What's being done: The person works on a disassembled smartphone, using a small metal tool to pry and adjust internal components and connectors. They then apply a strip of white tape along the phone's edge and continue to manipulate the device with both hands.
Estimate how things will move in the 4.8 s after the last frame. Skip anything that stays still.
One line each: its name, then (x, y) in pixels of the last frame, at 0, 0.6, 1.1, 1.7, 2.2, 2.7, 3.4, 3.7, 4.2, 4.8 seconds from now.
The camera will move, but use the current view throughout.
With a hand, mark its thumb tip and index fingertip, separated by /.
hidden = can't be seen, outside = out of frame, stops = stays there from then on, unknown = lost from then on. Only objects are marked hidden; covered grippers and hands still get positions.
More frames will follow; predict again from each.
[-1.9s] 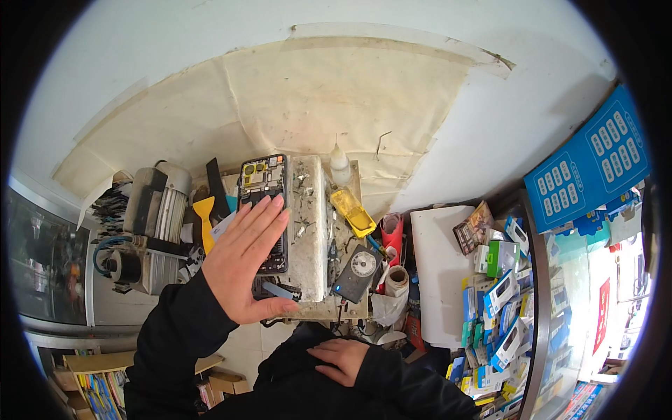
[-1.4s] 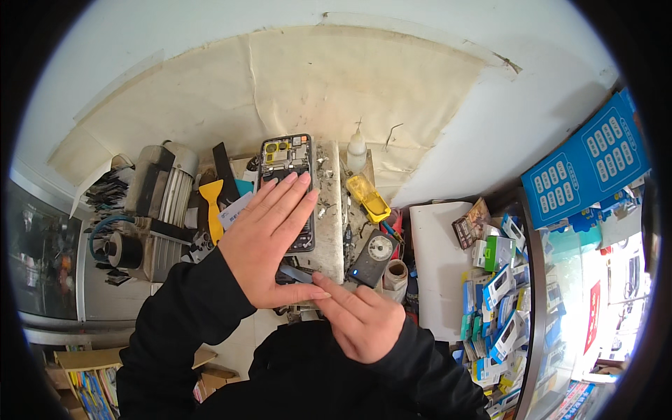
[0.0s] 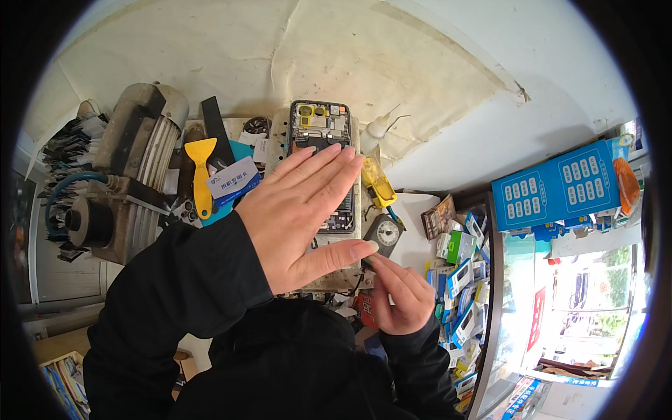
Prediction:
left hand: (362, 252)/(355, 156) (359, 272)/(362, 178) (355, 278)/(366, 184) (355, 276)/(362, 176) (310, 419)/(330, 366) (227, 403)/(243, 359) (251, 394)/(270, 345) (260, 382)/(278, 322) (338, 267)/(336, 184) (340, 262)/(337, 203)
right hand: (383, 280)/(376, 258) (388, 296)/(388, 282) (383, 293)/(383, 281) (405, 274)/(408, 254) (279, 165)/(341, 82) (285, 166)/(343, 92) (289, 159)/(341, 90) (327, 140)/(365, 81) (373, 129)/(361, 92) (366, 138)/(337, 107)

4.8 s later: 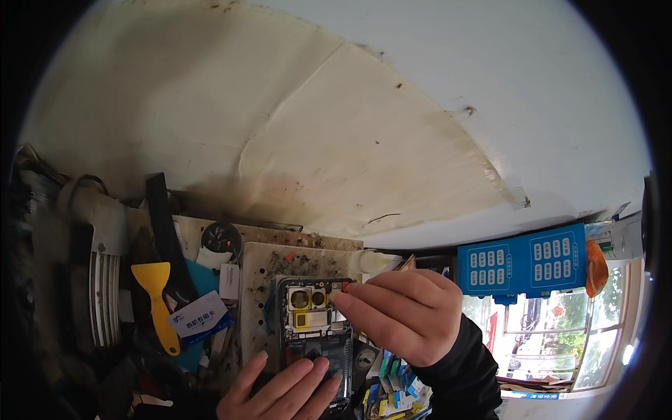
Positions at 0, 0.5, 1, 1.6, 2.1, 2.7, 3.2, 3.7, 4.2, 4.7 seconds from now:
tiny black phone component: hidden hidden hidden (344, 286) (371, 285) (375, 408) outside outside hidden hidden
left hand: outside/(331, 383) outside/(335, 381) outside/(337, 381) outside/(337, 382) outside/(332, 382) outside outside outside unknown
right hand: (369, 316)/(343, 293) (361, 317)/(337, 306) (364, 313)/(344, 287) (359, 316)/(335, 297) (383, 294)/(399, 250) (388, 408)/(402, 352) outside outside unknown

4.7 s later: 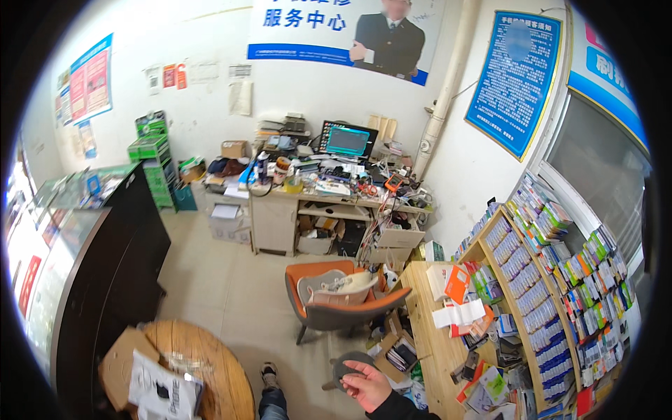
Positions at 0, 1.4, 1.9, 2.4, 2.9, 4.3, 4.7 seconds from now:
tiny black phone component: (341, 380) (350, 186) hidden hidden hidden hidden hidden
left hand: outside (200, 246)/(196, 249) (220, 237)/(218, 240) (280, 254)/(280, 255) (341, 356)/(338, 353) unknown
right hand: (345, 378)/(344, 365) (347, 185)/(351, 185) (318, 234)/(320, 238) (322, 359)/(324, 362) outside unknown

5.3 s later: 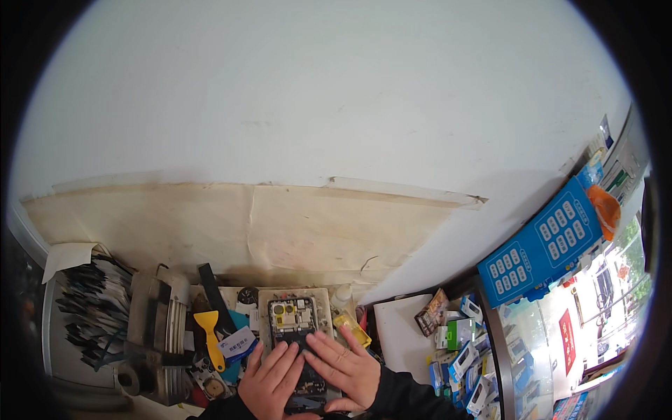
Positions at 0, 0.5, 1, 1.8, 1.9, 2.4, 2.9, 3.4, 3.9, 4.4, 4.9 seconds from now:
left hand: (324, 414)/(303, 358) outside/(304, 366) (325, 417)/(304, 366) (323, 411)/(299, 358) (323, 411)/(298, 355) (312, 418)/(298, 353) (307, 416)/(297, 352) (302, 418)/(294, 352) (281, 419)/(280, 405) (275, 410)/(280, 401) (273, 417)/(279, 410)
right hand: (322, 411)/(309, 352) (327, 413)/(305, 362) (325, 414)/(307, 365) (313, 405)/(307, 348) (317, 403)/(316, 347) (353, 409)/(348, 395) (331, 416)/(318, 407) (329, 416)/(316, 405) (332, 418)/(321, 408) (330, 419)/(320, 413) outside/(324, 414)

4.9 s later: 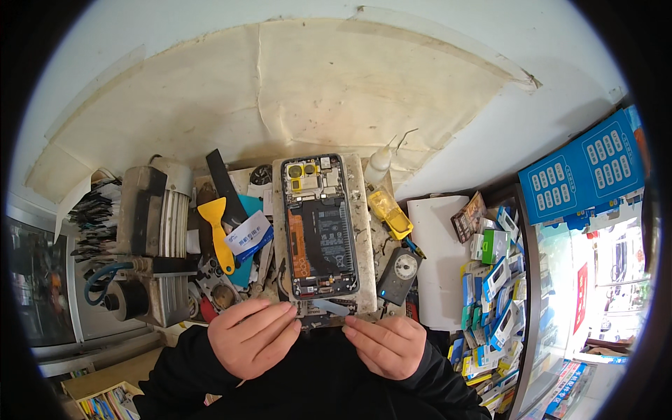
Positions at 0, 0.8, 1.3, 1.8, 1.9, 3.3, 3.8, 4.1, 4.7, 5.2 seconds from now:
disassembled smartphone: (318, 225) (318, 225) (318, 225) (318, 225) (318, 225) (309, 225) (313, 222) (300, 217) (254, 252) (295, 275)
small thin metal blade: hidden (371, 331) (391, 317) (407, 310) (407, 318) (412, 316) (401, 312) (382, 327) (341, 318) (345, 297)
left hand: (287, 332)/(294, 322) (342, 343)/(312, 271) (355, 321)/(324, 225) (357, 320)/(324, 227) (357, 318)/(325, 228) (328, 299)/(319, 230) (310, 280)/(330, 243) (283, 266)/(307, 232) (210, 294)/(206, 252) (251, 308)/(272, 266)
right hand: (360, 337)/(352, 327) (375, 338)/(376, 331) (400, 312)/(386, 319) (415, 302)/(397, 305) (414, 308)/(399, 315) (420, 303)/(407, 324) (403, 295)/(394, 316) (382, 323)/(378, 326) (351, 314)/(359, 305) (353, 295)/(364, 283)

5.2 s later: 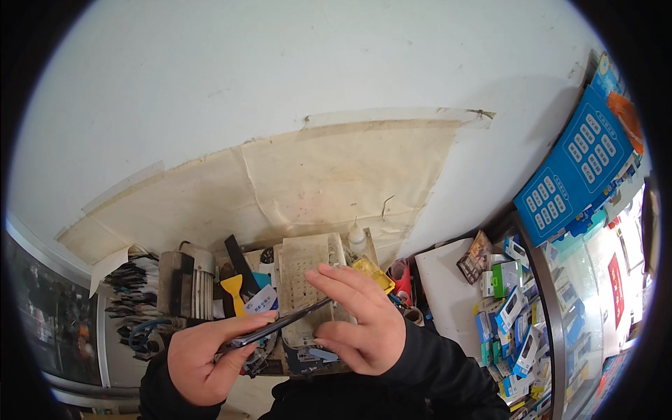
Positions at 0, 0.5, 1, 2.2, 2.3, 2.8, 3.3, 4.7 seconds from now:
disassembled smartphone: (275, 324) (278, 308) (287, 276) (255, 288) stops
small thin metal blade: (316, 341) (311, 317) (313, 303) (296, 291) (297, 291) (288, 293) (289, 294) (306, 296)
left hand: (249, 344)/(259, 318) (263, 322)/(277, 268) (258, 304)/(271, 223) (229, 289)/(279, 275) (229, 289)/(279, 275) (233, 289)/(280, 279) (233, 289)/(282, 283) (237, 287)/(291, 285)
right hand: (324, 340)/(328, 331) (318, 325)/(319, 318) (322, 307)/(319, 300) (305, 300)/(305, 281) (305, 302)/(305, 283) (299, 303)/(298, 283) (301, 303)/(297, 282) (319, 301)/(310, 288)

